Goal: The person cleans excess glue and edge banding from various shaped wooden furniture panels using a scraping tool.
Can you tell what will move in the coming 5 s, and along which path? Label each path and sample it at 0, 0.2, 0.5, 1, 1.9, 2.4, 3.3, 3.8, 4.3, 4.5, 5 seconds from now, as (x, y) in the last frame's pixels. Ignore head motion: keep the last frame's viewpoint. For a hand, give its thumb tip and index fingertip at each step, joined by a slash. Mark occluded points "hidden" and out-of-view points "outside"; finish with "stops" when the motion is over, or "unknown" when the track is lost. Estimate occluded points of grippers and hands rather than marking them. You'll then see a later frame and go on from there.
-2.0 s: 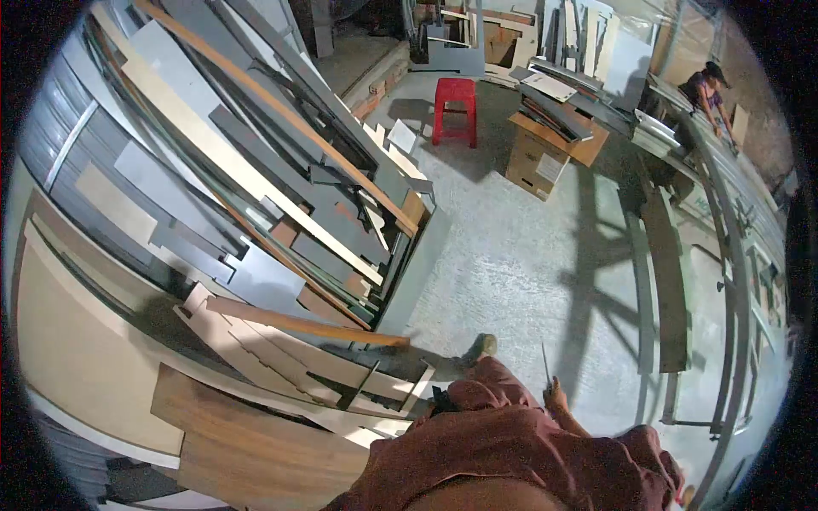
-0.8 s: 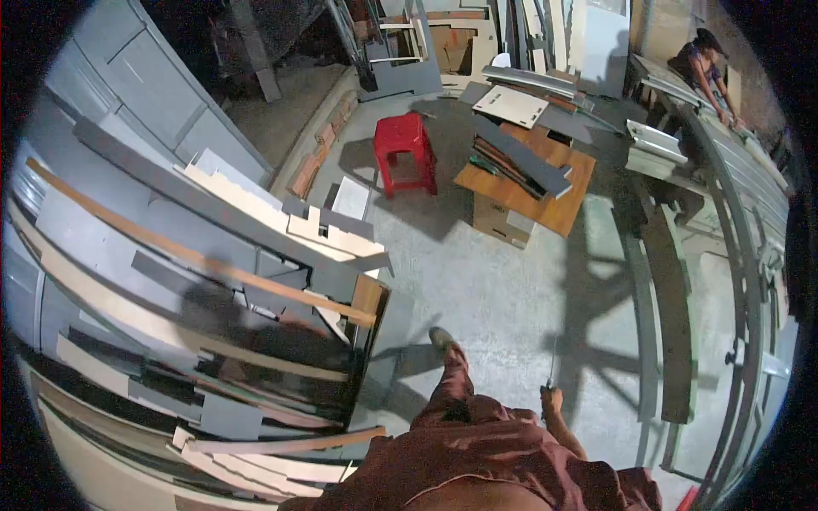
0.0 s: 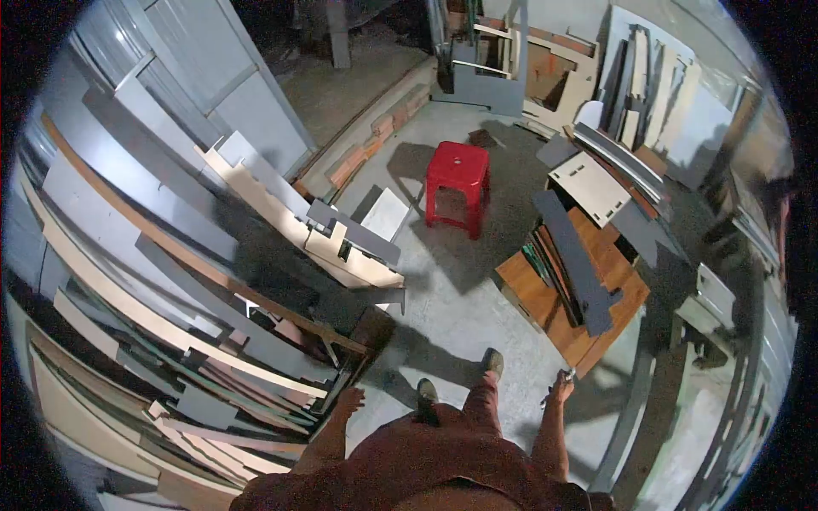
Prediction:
long metal scraper with wrapped handle: (569, 370) (586, 351) (590, 339) (608, 330) (534, 142) (584, 185) (490, 262) (467, 326) (435, 312) (443, 304) (451, 300)
long dark grey panel: (574, 259) (574, 259) (574, 259) (575, 257) (545, 217) (465, 272) (381, 229) (301, 262) (270, 340) (272, 286) (301, 297)
left hand: (357, 388)/(362, 392) (374, 401)/(378, 403) (426, 374)/(426, 370) (446, 355)/(448, 356) (507, 247)/(494, 227) (498, 232)/(481, 220) (363, 198)/(360, 182) (191, 268)/(192, 226) (131, 322)/(140, 324) (143, 341)/(157, 287) (221, 319)/(230, 303)
right hand: (562, 370)/(560, 375) (578, 352)/(582, 351) (591, 341)/(600, 333) (596, 335)/(609, 324) (569, 180)/(571, 161) (579, 208)/(582, 178) (510, 318)/(512, 283) (475, 349)/(478, 330) (447, 323)/(436, 336) (431, 326)/(425, 332) (439, 334)/(442, 324)

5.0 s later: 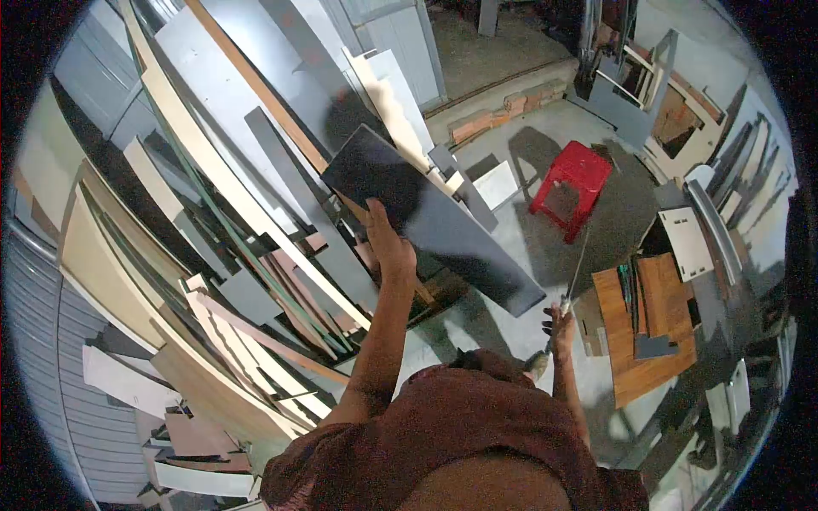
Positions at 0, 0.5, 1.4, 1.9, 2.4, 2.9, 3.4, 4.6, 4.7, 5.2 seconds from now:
long metal scraper with wrapped handle: (574, 278) (488, 243) (552, 314) (545, 309) (537, 371) (448, 392) (524, 440) (418, 428) (407, 425) (390, 423)
long dark grey panel: (432, 220) (426, 207) (432, 219) (429, 217) (426, 226) (361, 347) (330, 418) (314, 378) stops
left hand: (372, 202)/(378, 192) (407, 220)/(398, 199) (353, 204)/(365, 169) (344, 209)/(349, 170) (368, 230)/(361, 230) (336, 382)/(330, 383) (310, 428)/(302, 424) (287, 376)/(283, 373) (288, 374)/(286, 372) (290, 381)/(284, 382)
right hand: (554, 305)/(555, 298) (499, 307)/(508, 264) (544, 340)/(549, 325) (539, 339)/(537, 326) (533, 381)/(536, 371) (528, 403)/(533, 396) (523, 463)/(526, 457) (413, 452)/(424, 441) (402, 448)/(413, 437) (384, 444)/(396, 435)

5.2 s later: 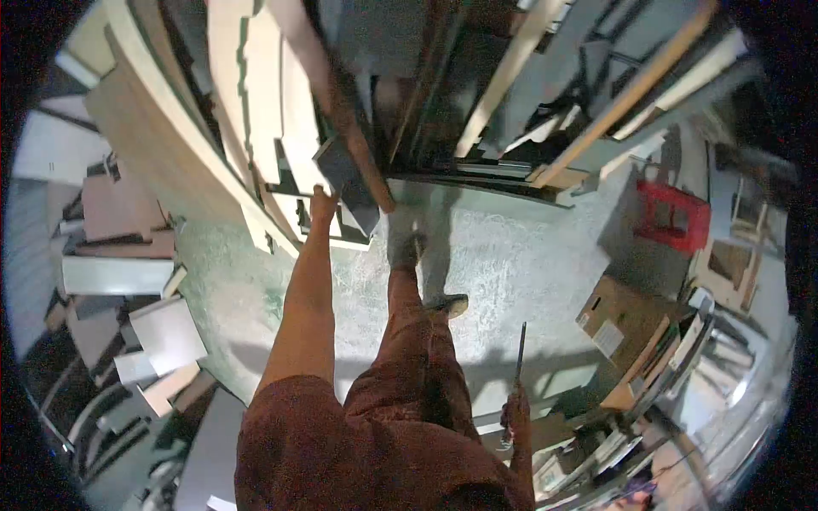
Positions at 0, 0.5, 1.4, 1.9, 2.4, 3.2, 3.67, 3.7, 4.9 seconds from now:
long metal scraper with wrapped handle: (519, 365) (526, 387) (513, 415) (567, 414) (551, 430) (589, 424) (597, 427) (600, 428) (658, 446)
small golden wood-grain panel: (664, 364) (664, 364) (664, 364) (664, 364) (664, 364) (669, 369) (699, 383) (702, 383) (720, 404)
left hand: (338, 194)/(322, 188) (371, 255)/(369, 255) (513, 251)/(507, 261) (628, 362)/(631, 349) (646, 393)/(656, 390) (656, 394)/(658, 395) (709, 399)/(711, 397) (713, 399)/(715, 397) (728, 467)/(740, 444)
right hand: (512, 397)/(518, 383) (502, 410)/(511, 405) (509, 414)/(506, 416) (556, 414)/(549, 416) (554, 425)/(549, 425) (597, 419)/(592, 416) (601, 424)/(596, 422) (603, 424)/(598, 423) (638, 457)/(651, 454)

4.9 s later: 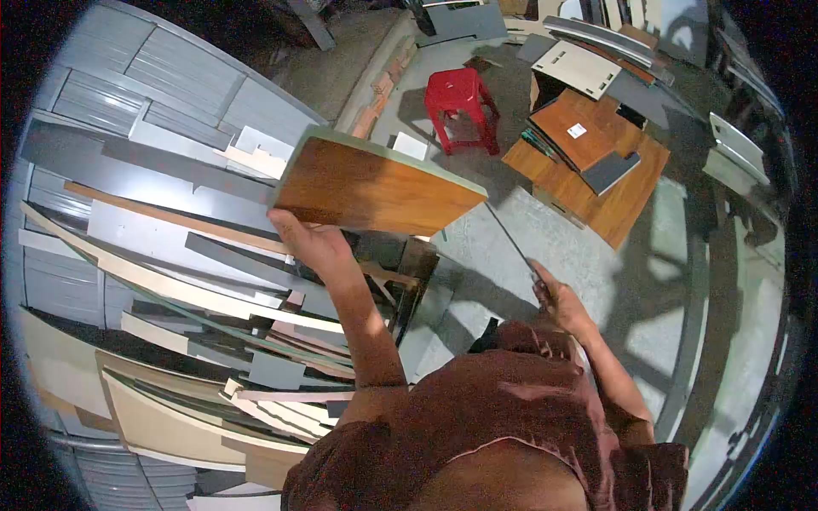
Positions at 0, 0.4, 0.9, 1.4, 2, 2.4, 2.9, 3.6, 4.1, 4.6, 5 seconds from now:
long metal scraper with wrapped handle: (518, 247) (436, 283) (325, 361) (380, 354) (455, 335) (350, 368) (384, 363) (385, 383) (408, 376) (449, 341) (455, 334)
small golden wood-grain panel: (373, 189) (340, 297) (324, 333) (378, 292) (364, 315) (356, 326) (355, 331) (336, 327) (338, 312) (293, 371) (387, 394)
left hand: (274, 216)/(285, 185) (244, 332)/(253, 297) (263, 366)/(294, 328) (334, 316)/(340, 309) (329, 338)/(338, 325) (336, 376)/(333, 363) (333, 385)/(330, 372) (324, 379)/(322, 365) (317, 371)/(320, 357) (269, 399)/(270, 396) (373, 408)/(371, 410)
right hand: (537, 286)/(535, 257) (423, 337)/(431, 318) (367, 375)/(357, 367) (427, 381)/(418, 371) (460, 365)/(468, 355) (393, 402)/(378, 387) (409, 389)/(398, 372) (411, 418)/(410, 391) (426, 405)/(427, 387) (467, 354)/(467, 343) (479, 341)/(469, 332)

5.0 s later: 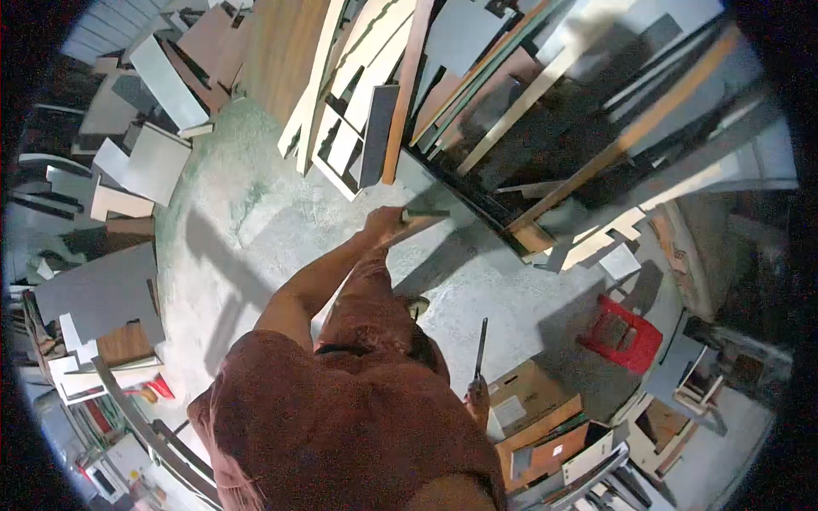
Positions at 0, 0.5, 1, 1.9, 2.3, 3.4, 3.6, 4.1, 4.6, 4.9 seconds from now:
long metal scraper with wrapped handle: (481, 358) (441, 313) (436, 279) (449, 290) (433, 383) (438, 447) (475, 469) (535, 470) (536, 475) (550, 473)
small golden wood-grain panel: (417, 224) (403, 196) (388, 177) (379, 176) stops
notched reddish wood panel with white label: (557, 451) (557, 451) (557, 451) (557, 451) (557, 451) (557, 451) (557, 451) (559, 450) (567, 452) (581, 448)
left hand: (410, 227)/(404, 215) (393, 183)/(391, 180) (377, 164)/(377, 162) (377, 188)/(377, 189) (430, 172)/(432, 168) (529, 463)/(542, 468) (553, 468)/(567, 466) (581, 441)/(586, 431) (591, 443)/(594, 436) (590, 459)/(594, 448)
right hand: (468, 388)/(479, 375) (438, 335)/(439, 338) (429, 294)/(439, 297) (427, 314)/(439, 316) (409, 383)/(409, 384) (442, 442)/(436, 439) (483, 463)/(476, 461) (542, 466)/(537, 464) (541, 468)/(537, 464) (545, 467)/(545, 460)

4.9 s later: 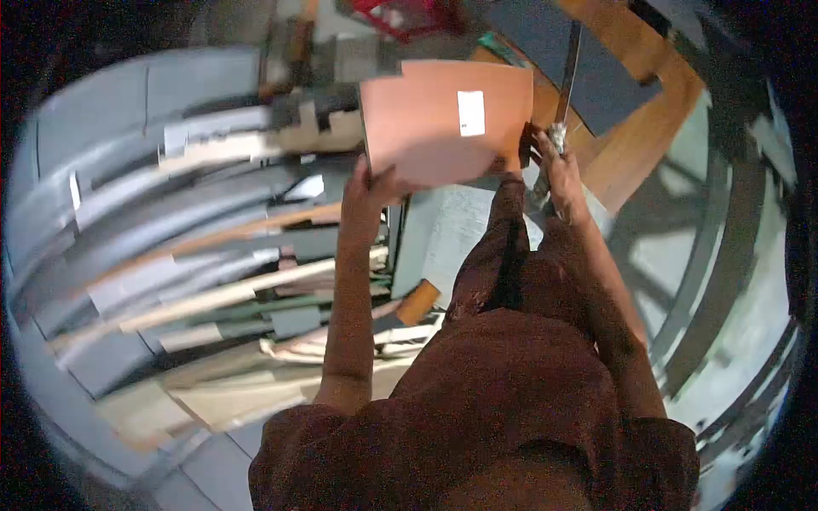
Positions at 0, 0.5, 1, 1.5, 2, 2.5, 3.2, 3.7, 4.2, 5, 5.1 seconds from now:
long metal scraper with wrapped handle: (565, 96) (397, 295) (404, 451) (405, 475) (383, 471) (392, 440) (425, 427) (398, 459) (385, 465) (412, 432) (406, 410)
notched reddish wood panel with white label: (447, 123) (378, 339) (401, 444) (423, 458) (422, 459) (427, 456) (420, 468) (396, 466) (402, 467) (417, 437) (416, 440)
left hand: (400, 171)/(394, 158) (383, 380)/(383, 373) (416, 461)/(409, 460) (438, 474)/(434, 474) (437, 475)/(434, 474) (440, 476)/(442, 473) (435, 488)/(437, 482) (421, 490)/(421, 480) (407, 495)/(406, 473) (432, 457)/(428, 451) (432, 462)/(429, 455)
right hand: (543, 138)/(536, 134) (416, 308)/(407, 290) (412, 445)/(401, 446) (400, 468)/(398, 475) (388, 471)/(382, 470) (393, 442)/(391, 431) (425, 426)/(426, 417) (379, 460)/(391, 458) (394, 467)/(387, 467) (418, 425)/(411, 423) (415, 406)/(408, 406)

